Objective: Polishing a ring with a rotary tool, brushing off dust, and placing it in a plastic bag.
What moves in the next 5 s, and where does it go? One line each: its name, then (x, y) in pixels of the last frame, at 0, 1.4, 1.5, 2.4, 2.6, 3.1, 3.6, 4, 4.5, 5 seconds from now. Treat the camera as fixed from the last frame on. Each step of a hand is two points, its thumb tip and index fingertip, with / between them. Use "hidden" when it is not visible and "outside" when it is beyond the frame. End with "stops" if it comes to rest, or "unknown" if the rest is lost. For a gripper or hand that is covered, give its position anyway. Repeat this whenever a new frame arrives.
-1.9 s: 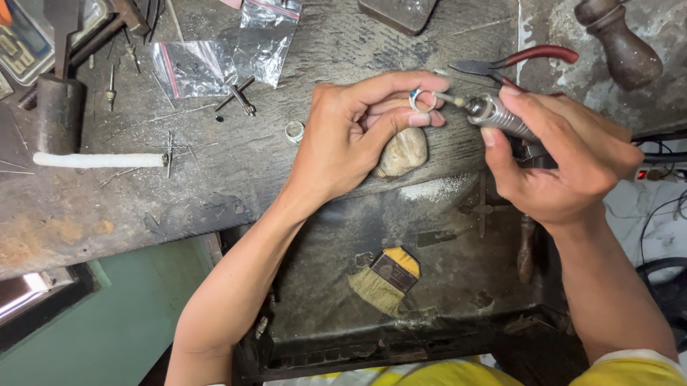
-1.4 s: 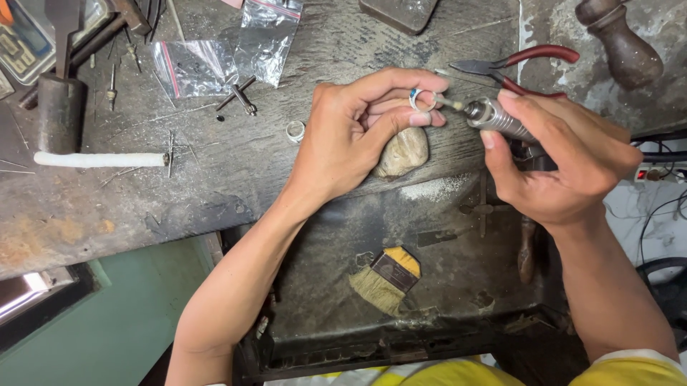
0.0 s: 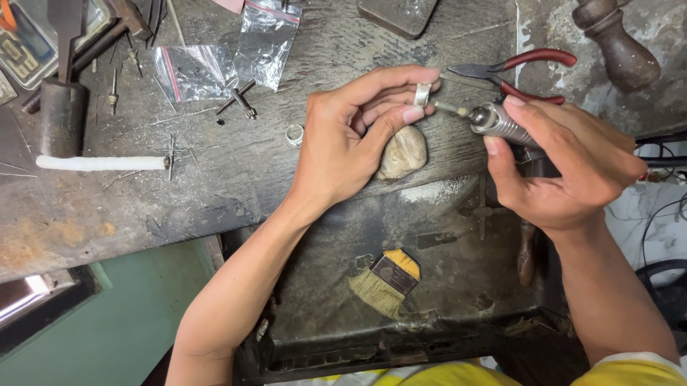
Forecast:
silver rotary tool handpiece: (507, 125) (496, 126) (492, 129) (495, 127) (490, 131) (489, 132) (496, 128) (500, 124) stops
left hand: (421, 110)/(432, 75) (418, 116)/(421, 99) (419, 114)/(422, 97) (418, 116)/(419, 102) (419, 116)/(420, 102) (420, 116)/(419, 102) (419, 117)/(423, 97) (422, 117)/(428, 97) (420, 116)/(438, 90) (421, 110)/(445, 91)
right hand: (496, 131)/(510, 103) (485, 132)/(496, 105) (485, 135)/(492, 109) (485, 133)/(496, 106) (481, 138)/(492, 109) (480, 139)/(491, 110) (487, 133)/(497, 106) (491, 130)/(501, 103) stops

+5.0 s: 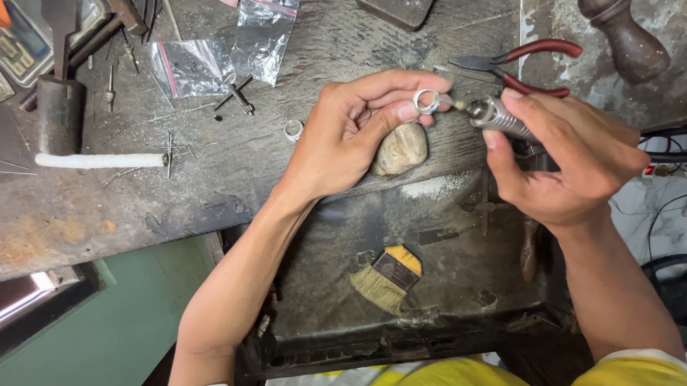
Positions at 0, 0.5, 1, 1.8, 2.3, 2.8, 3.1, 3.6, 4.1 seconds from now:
silver rotary tool handpiece: (505, 119) (503, 121) (502, 122) (504, 120) (505, 119) (503, 121) (501, 122) (495, 125) (492, 126)
left hand: (420, 104)/(446, 84) (421, 106)/(447, 86) (419, 103)/(449, 85) (422, 104)/(447, 87) (419, 103)/(448, 88) (419, 107)/(440, 85) (420, 108)/(434, 87) (418, 110)/(423, 95) (418, 109)/(421, 97)
right hand: (494, 125)/(506, 97) (493, 128)/(503, 100) (493, 128)/(502, 100) (496, 125)/(507, 100) (496, 125)/(508, 97) (494, 127)/(505, 100) (492, 129)/(502, 99) (485, 130)/(497, 101) (485, 132)/(494, 105)

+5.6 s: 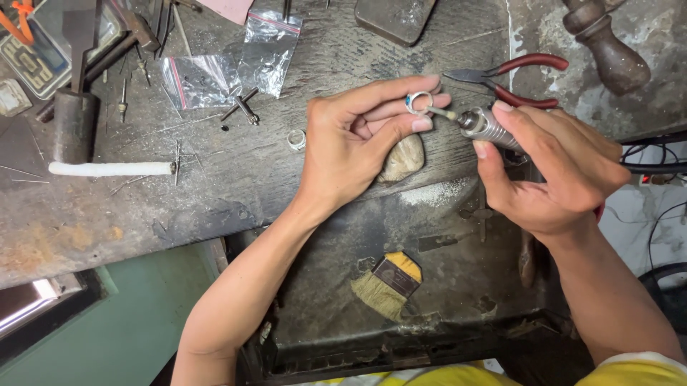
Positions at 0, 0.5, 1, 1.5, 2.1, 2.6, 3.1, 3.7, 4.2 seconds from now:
left hand: (431, 120)/(435, 85) (430, 130)/(427, 101) (428, 130)/(423, 104) (427, 129)/(421, 108) (430, 132)/(423, 104) (431, 126)/(436, 95) (431, 125)/(438, 100) stops

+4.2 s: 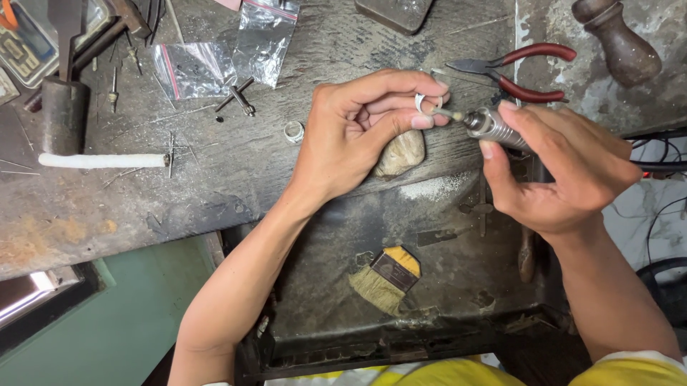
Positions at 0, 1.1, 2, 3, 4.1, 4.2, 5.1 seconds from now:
silver ring with blue inlay: (428, 104) (424, 103) (420, 105) (417, 90) (412, 99) (410, 98) (411, 90)
silver rotary tool handpiece: (501, 129) (495, 132) (497, 128) (517, 112) stops
left hand: (433, 117)/(440, 93) (430, 120)/(432, 88) (432, 122)/(421, 95) (425, 111)/(412, 77) (420, 107)/(415, 66) (413, 104)/(413, 68) (420, 110)/(418, 75)
right hand: (493, 134)/(503, 107) (486, 137)/(500, 110) (489, 133)/(502, 106) (506, 113)/(522, 88) (499, 110)/(514, 85) stops

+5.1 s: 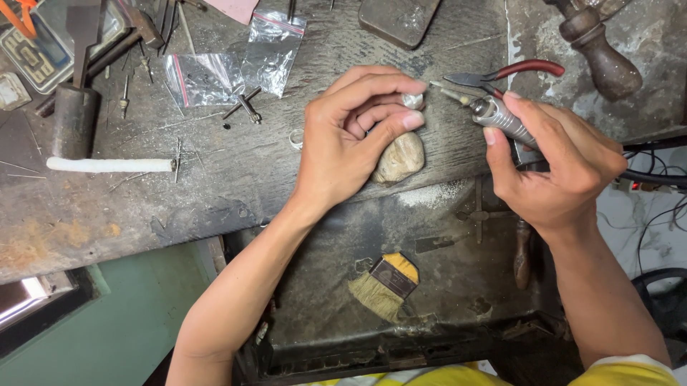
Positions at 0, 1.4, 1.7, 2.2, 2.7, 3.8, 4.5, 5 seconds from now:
silver rotary tool handpiece: (507, 120) (507, 121) (506, 120) (506, 120) (490, 137) (470, 135) (477, 133) (473, 139)
left hand: (421, 119)/(420, 87) (413, 112)/(393, 55) (414, 113)/(393, 57) (416, 115)/(410, 74) (419, 117)/(416, 66) (424, 116)/(431, 94) stops
right hand: (494, 120)/(508, 97) (494, 119)/(506, 99) (493, 120)/(508, 100) (493, 121)/(507, 99) (480, 135)/(492, 117) (460, 136)/(471, 117) (468, 133)/(484, 118) (464, 144)/(480, 125)

